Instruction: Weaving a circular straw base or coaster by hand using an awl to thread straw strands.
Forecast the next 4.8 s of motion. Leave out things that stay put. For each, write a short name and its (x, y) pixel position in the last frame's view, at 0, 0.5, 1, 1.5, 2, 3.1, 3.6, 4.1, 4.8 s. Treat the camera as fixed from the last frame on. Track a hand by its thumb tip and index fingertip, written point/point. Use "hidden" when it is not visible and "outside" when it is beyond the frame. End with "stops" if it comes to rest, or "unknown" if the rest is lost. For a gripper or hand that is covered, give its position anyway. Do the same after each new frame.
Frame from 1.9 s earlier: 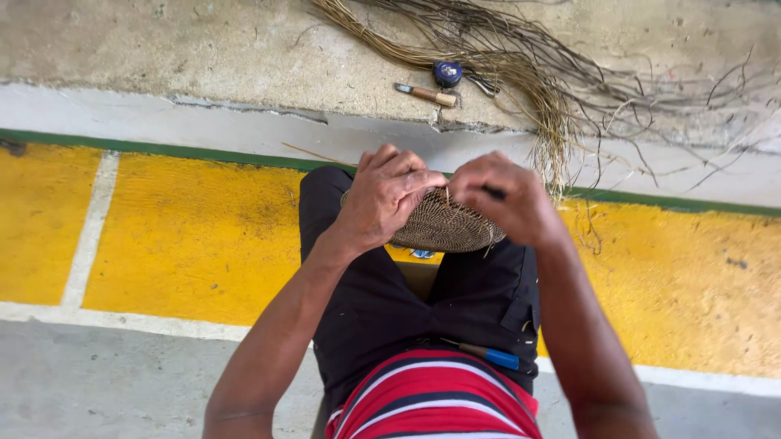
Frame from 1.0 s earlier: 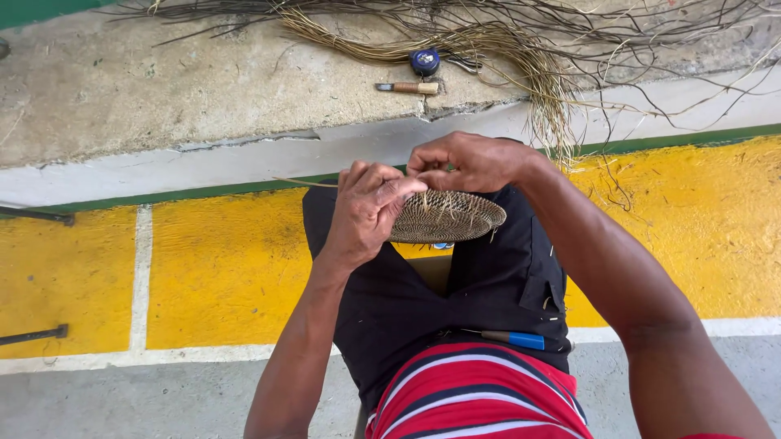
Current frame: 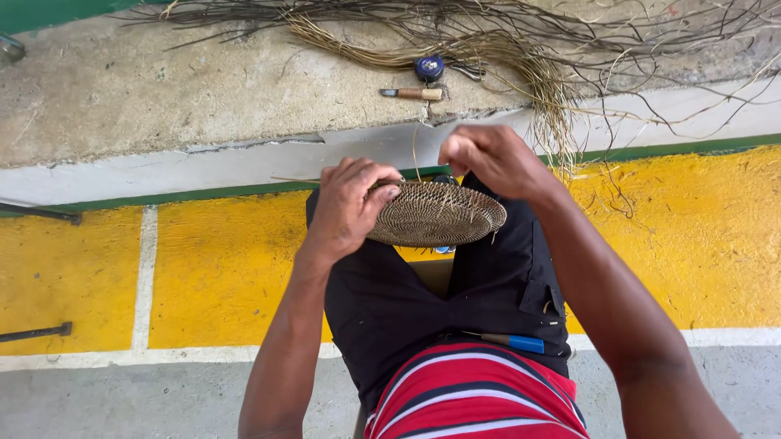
round woven straw base: (430, 215) (430, 221) (420, 233) (419, 235) (423, 225) (421, 207) stops
left hand: (400, 190)/(397, 179) (423, 215)/(420, 204) (415, 253)/(408, 241) (431, 246)/(401, 238) (431, 217)/(426, 207) (429, 178)/(450, 167) (428, 178)/(452, 170) (431, 186)/(458, 176) (433, 176)/(433, 176)
right hand: (444, 151)/(445, 162) (473, 226)/(467, 214) (458, 260)/(454, 247) (456, 249)/(451, 239) (466, 222)/(461, 212) (466, 186)/(465, 178) (468, 184)/(470, 178) (460, 177)/(444, 166) (449, 150)/(449, 164)

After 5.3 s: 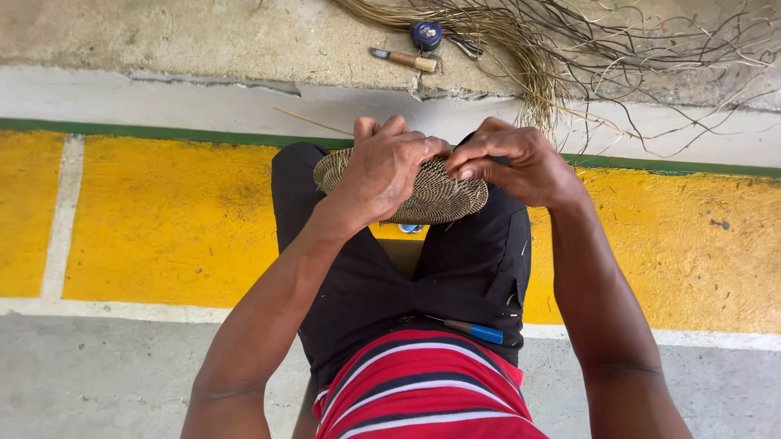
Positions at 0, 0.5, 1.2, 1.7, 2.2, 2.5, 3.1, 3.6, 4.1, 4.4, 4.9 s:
left hand: (427, 158)/(444, 152) (429, 152)/(447, 144) (433, 159)/(457, 154) (433, 155)/(439, 145) (435, 152)/(438, 149) (424, 152)/(443, 145) (427, 155)/(449, 146) (433, 156)/(453, 146) (425, 162)/(450, 155) (426, 161)/(445, 149) (430, 160)/(426, 159)
right hand: (461, 172)/(453, 163) (451, 168)/(460, 161) (455, 157)/(438, 143) (464, 124)/(451, 115) (454, 126)/(454, 143) (453, 166)/(444, 155) (456, 161)/(464, 159) (450, 164)/(461, 154) (449, 156)/(437, 142) (440, 139)/(434, 137) (433, 150)/(436, 155)

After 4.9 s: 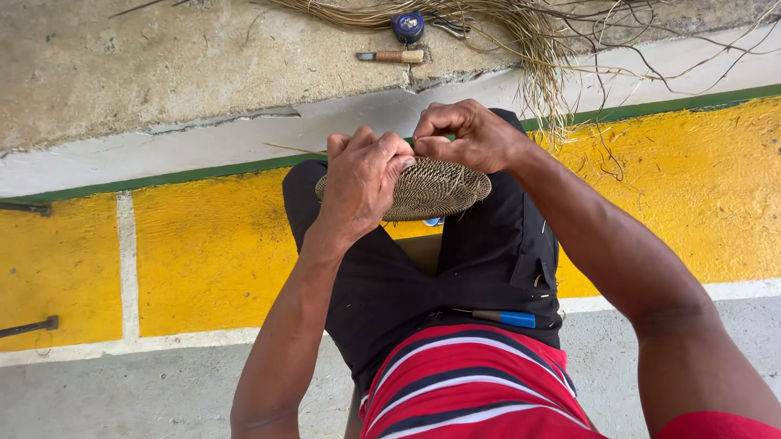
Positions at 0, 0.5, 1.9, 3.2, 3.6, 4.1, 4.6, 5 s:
blue-handled awl: (503, 317) (503, 317) (503, 317) (488, 253) (444, 207) (443, 210) (437, 210) (429, 234)
left hand: (413, 161)/(409, 160) (405, 155)/(420, 127) (408, 148)/(408, 141) (412, 163)/(412, 155) (412, 173)/(413, 167) (412, 175)/(415, 168) (413, 179)/(415, 173) (387, 175)/(387, 167)
right hand: (419, 150)/(424, 154) (425, 159)/(423, 149) (422, 158)/(424, 137) (479, 274)/(479, 241) (441, 212)/(440, 191) (438, 215)/(440, 190) (432, 214)/(432, 190) (460, 233)/(447, 205)

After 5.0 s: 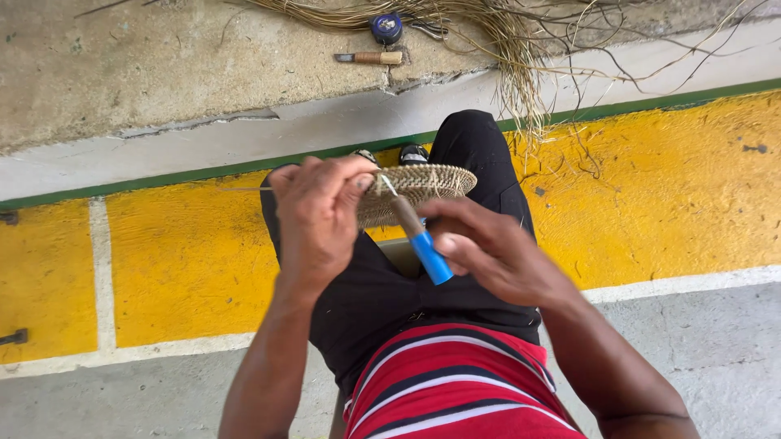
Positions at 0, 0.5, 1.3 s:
round woven straw base: (390, 195) (404, 247) (406, 249)
blue-handled awl: (417, 237) (416, 172) (415, 171)
small wooden-handled knife: (371, 57) (371, 57) (409, 54)
left hand: (373, 175)/(372, 166) (383, 167)/(386, 170) (388, 173)/(390, 175)
right hand: (450, 233)/(435, 204) (441, 109)/(437, 112) (432, 81)/(429, 73)

